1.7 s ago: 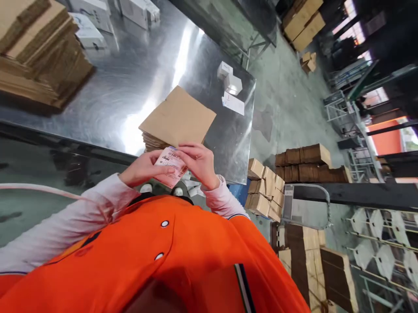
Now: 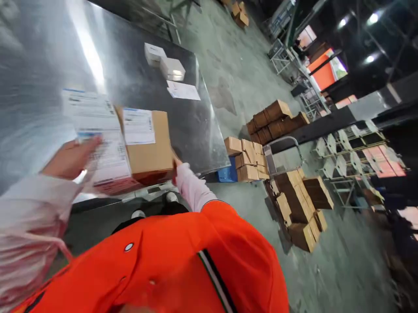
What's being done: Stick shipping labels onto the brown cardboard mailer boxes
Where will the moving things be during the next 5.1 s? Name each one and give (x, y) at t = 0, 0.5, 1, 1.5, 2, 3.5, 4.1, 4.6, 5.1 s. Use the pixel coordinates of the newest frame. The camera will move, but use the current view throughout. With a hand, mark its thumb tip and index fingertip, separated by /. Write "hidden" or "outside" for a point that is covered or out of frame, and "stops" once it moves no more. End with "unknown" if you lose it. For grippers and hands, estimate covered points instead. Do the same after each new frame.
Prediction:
strip of white shipping labels: hidden hidden (103, 171) (141, 173) (132, 179) (143, 161) (145, 174) (123, 178) (78, 197)
flat brown cardboard mailer: hidden (137, 133) (189, 145) (177, 146) (177, 146) hidden hidden hidden hidden
white shipping label: hidden hidden hidden hidden (116, 131) (184, 135) stops
white shipping label: hidden hidden hidden hidden hidden hidden hidden (122, 131) (113, 127)

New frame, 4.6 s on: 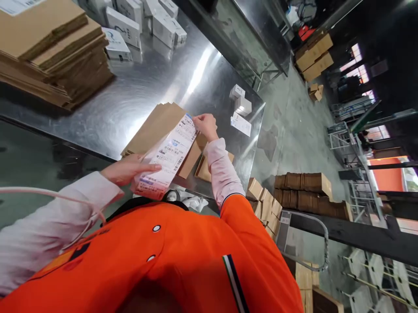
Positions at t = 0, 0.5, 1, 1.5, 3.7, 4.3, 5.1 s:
strip of white shipping labels: (160, 169) (125, 166) (159, 136) (174, 147) hidden (173, 168) (167, 147)
flat brown cardboard mailer: (159, 133) (159, 133) (194, 136) (228, 169) (228, 169) (228, 169) hidden
flat brown cardboard mailer: hidden hidden hidden (197, 143) (223, 153) (231, 169) (231, 169)
white shipping label: (184, 133) (182, 128) (194, 127) (231, 165) hidden hidden hidden
left hand: (164, 173)/(162, 167) (125, 179)/(122, 175) (163, 133)/(163, 136) (167, 177)/(165, 164) unknown
right hand: (192, 117)/(194, 122) (160, 134)/(168, 120) (195, 154)/(207, 147) (192, 168)/(193, 162) (231, 162)/(238, 158) (172, 159)/(175, 153) (181, 118)/(186, 113)

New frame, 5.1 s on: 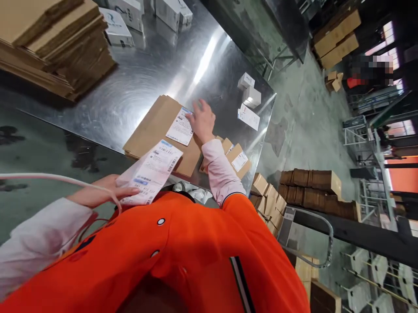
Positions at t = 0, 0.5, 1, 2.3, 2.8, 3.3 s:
strip of white shipping labels: (169, 142) (166, 130) (149, 109) (157, 169) (167, 129) (157, 115)
flat brown cardboard mailer: (163, 132) (190, 144) hidden (229, 158) (229, 158) hidden
flat brown cardboard mailer: hidden hidden (187, 138) (187, 138) (188, 143) (232, 156)
white shipping label: (182, 127) (188, 125) hidden (231, 153) (231, 153) hidden
white shipping label: hidden hidden hidden (183, 127) (186, 128) (235, 146)
right hand: (184, 110)/(191, 105) (191, 152)/(198, 147) unknown

